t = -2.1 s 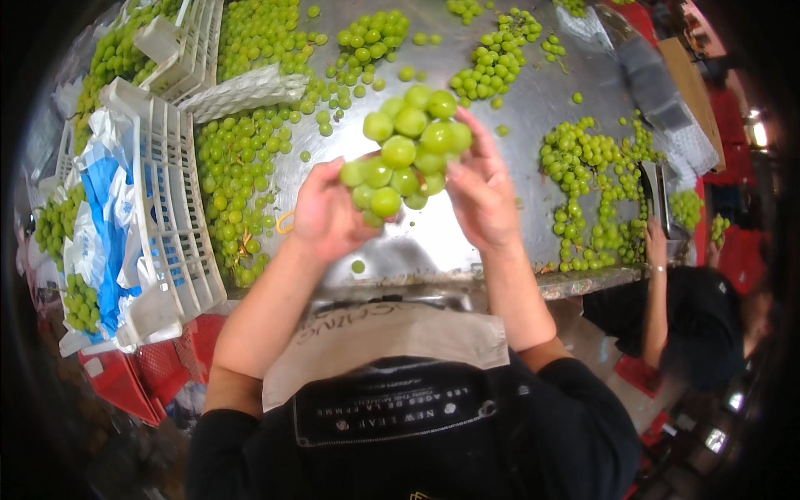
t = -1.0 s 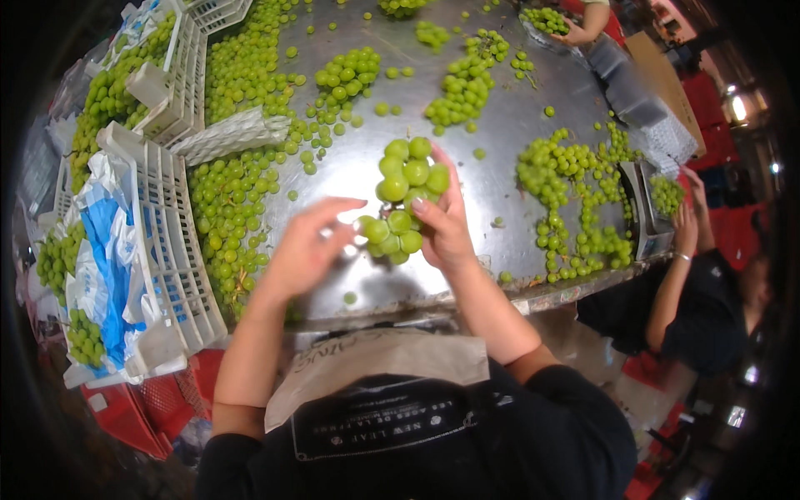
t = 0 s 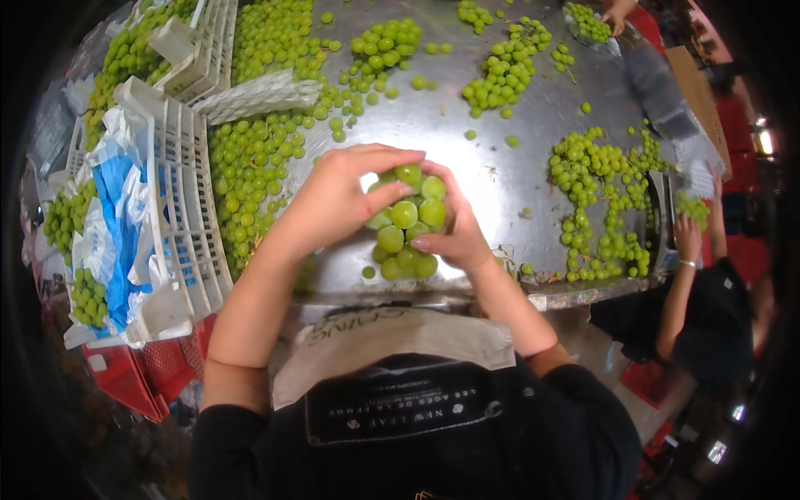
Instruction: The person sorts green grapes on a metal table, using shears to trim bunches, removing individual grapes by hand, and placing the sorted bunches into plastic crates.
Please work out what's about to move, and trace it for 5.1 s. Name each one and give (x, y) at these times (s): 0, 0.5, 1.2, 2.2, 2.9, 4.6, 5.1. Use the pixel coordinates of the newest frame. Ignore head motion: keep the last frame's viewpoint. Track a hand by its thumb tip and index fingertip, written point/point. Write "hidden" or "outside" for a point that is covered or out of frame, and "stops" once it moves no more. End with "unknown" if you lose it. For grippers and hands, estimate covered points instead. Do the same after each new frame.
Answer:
small green grape bunch: (409, 221) (411, 231) (451, 168) (475, 175) (476, 171) (420, 195) (435, 197)
yellow and green shears: (306, 232) (306, 232) (306, 232) (332, 227) (395, 231) (376, 195) (320, 214)
left hand: (401, 186)/(413, 163) (337, 131)/(308, 83) (443, 246)/(403, 139) (322, 245)/(321, 227) (367, 263)/(395, 211) (377, 195)/(389, 169) (306, 242)/(328, 191)
right hand: (410, 241)/(414, 167) (423, 244)/(415, 175) (500, 204)/(505, 115) (513, 155)/(457, 129) (510, 154)/(462, 133) (382, 253)/(469, 148) (421, 221)/(450, 158)

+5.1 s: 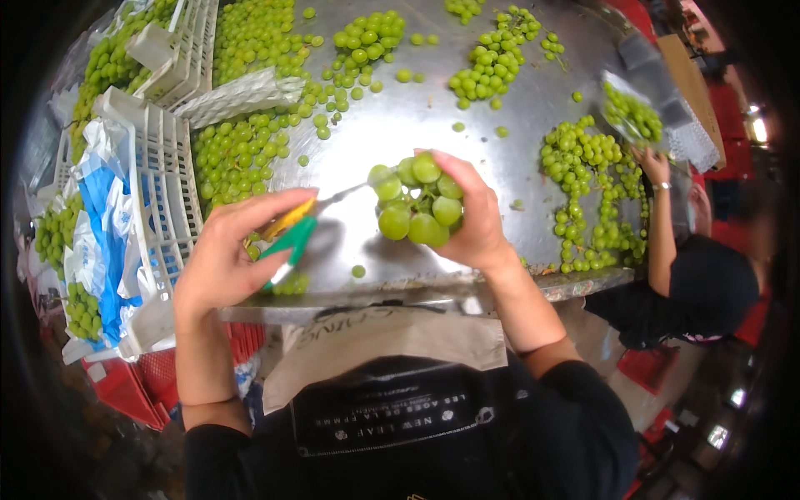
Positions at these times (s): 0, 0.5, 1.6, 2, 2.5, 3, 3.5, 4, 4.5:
small green grape bunch: (418, 200) (405, 220) (480, 169) (485, 164) (516, 120) (542, 112) (540, 122) stops
yellow and green shears: (301, 220) (313, 235) (346, 241) (341, 234) (348, 237) (347, 238) (366, 224) (366, 224) hidden
left hand: (290, 249)/(309, 195) (291, 260)/(323, 213) (344, 257)/(344, 231) (370, 254)/(364, 233) (347, 243)/(347, 216) (331, 248)/(326, 217) (270, 312)/(253, 266) (67, 319)/(55, 313) (50, 304)/(55, 302)
right hand: (408, 220)/(435, 155) (406, 227)/(415, 170) (509, 150)/(452, 131) (518, 150)/(460, 128) (522, 126)/(528, 115) (529, 114)/(565, 104) (456, 196)/(476, 155) (361, 180)/(359, 129) (141, 287)/(131, 272)

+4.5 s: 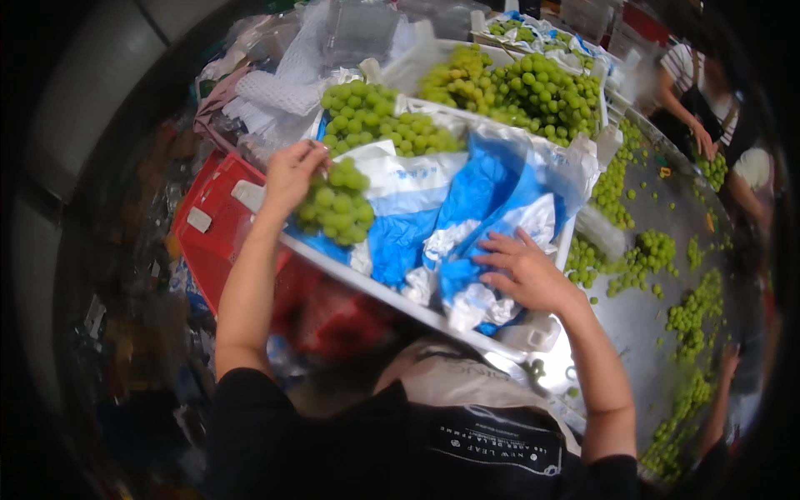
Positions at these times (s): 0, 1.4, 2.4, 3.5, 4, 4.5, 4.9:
broad green grape bunch: (335, 203) (670, 378) (643, 370) (650, 366) (652, 361) (654, 366) (633, 365)
left hand: (324, 148)/(327, 154) (661, 383)/(673, 387) (625, 370)/(637, 356) (651, 369)/(661, 359) (647, 367)/(646, 353) (660, 359)/(667, 342) (650, 345)/(651, 330)
right hand: (491, 282)/(482, 259) (675, 389)/(661, 357) (652, 373)/(633, 354) (652, 378)/(651, 355) (648, 382)/(654, 357) (639, 387)/(654, 359) (633, 389)/(647, 363)

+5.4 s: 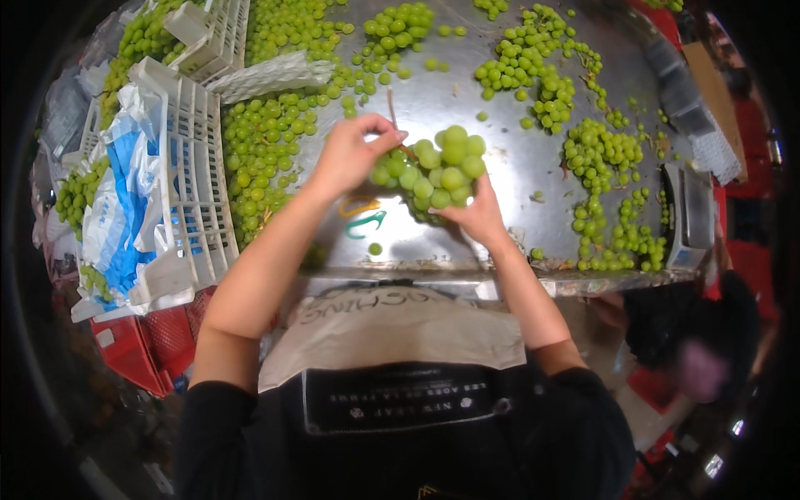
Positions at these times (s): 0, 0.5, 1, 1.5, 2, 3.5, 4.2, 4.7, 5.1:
yellow and green shears: (365, 217) (367, 215) (370, 214) (346, 234) (361, 209) (310, 213) stops
broad green grape bunch: (432, 170) (389, 136) (378, 154) (380, 154) (379, 153) (375, 157) (385, 144) (363, 113) (436, 132)
left hand: (403, 135)/(395, 140) (405, 179)/(401, 175) (358, 230)/(361, 212) (327, 252)/(336, 226) (354, 220)/(345, 221) (350, 149)/(365, 157) (351, 153)/(352, 118) (361, 163)/(319, 110) (380, 215)/(400, 170)
right hand: (430, 208)/(458, 151) (435, 184)/(438, 173) (412, 197)/(405, 190) (413, 191)/(406, 193) (394, 183)/(407, 195) (405, 136)/(396, 133) (475, 157)/(434, 174) (496, 167)/(427, 190) (509, 134)/(436, 116)

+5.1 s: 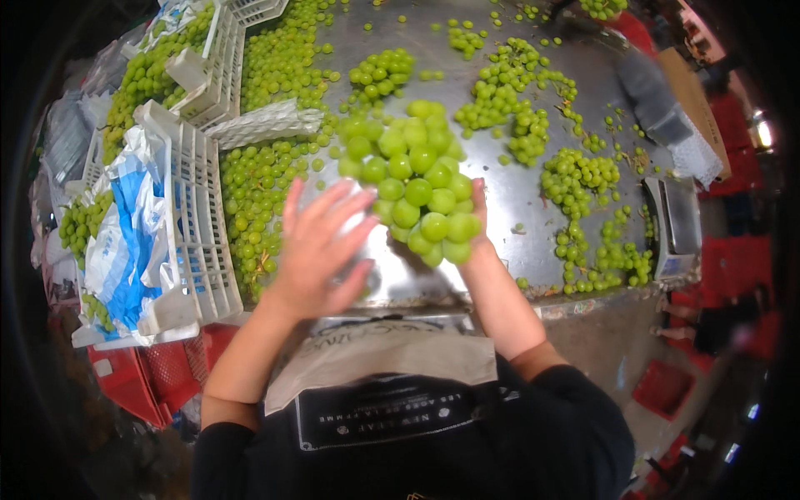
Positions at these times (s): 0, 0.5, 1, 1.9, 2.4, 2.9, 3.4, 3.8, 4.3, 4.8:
broad green grape bunch: (415, 179) (439, 180) (422, 194) (422, 184) (371, 189) (444, 170) (580, 120) hidden hidden hidden
blue and white wrapping paper: (130, 231) (130, 231) (130, 231) (130, 231) (130, 231) (130, 231) (130, 231) (130, 231) (130, 231) (157, 260)
left hand: (367, 258)/(380, 219) (386, 223)/(371, 187) (371, 195)/(348, 178) (378, 215)/(357, 156) (315, 174)/(381, 166) (416, 222)/(411, 157) (343, 208)/(351, 185) (366, 216)/(363, 186) (108, 251)/(75, 240) (168, 299)/(166, 279)
right hand: (482, 176)/(415, 164) (495, 210)/(432, 173) (467, 239)/(422, 174) (408, 242)/(428, 174) (433, 236)/(459, 168) (475, 187)/(451, 155) (596, 120)/(581, 112) (582, 113)/(565, 114) (478, 160)/(486, 140) (146, 228)/(134, 167)

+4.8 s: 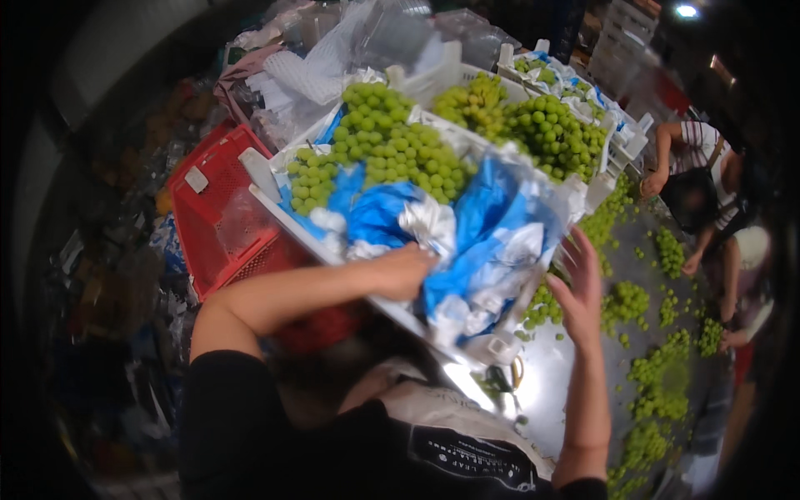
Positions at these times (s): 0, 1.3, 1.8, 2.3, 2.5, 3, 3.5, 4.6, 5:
long green grape bunch: (416, 160) (442, 185) (466, 127) (593, 308) (615, 382) (579, 441) (583, 442) (588, 425) (585, 441)
large green grape bunch: (371, 115) (371, 115) (371, 115) (371, 115) (397, 141) (376, 130) (405, 150) (401, 145) (461, 65)
blue and white wrapping paper: (419, 237) (436, 253) (441, 234) (454, 233) stops
left hand: (415, 284)/(427, 268) (462, 154)/(458, 150) (480, 68)/(476, 67) (460, 80)/(450, 81) (421, 112)/(414, 110) (406, 110)/(406, 105) (419, 119)/(417, 113) (375, 88)/(371, 80) outside
right hand: (549, 277)/(575, 228) (453, 265)/(466, 246) (465, 246)/(479, 217) (634, 329)/(599, 266) (635, 409)/(624, 352) (591, 467)/(591, 422) (594, 461)/(588, 424) (607, 442)/(598, 405) (603, 457)/(595, 418)

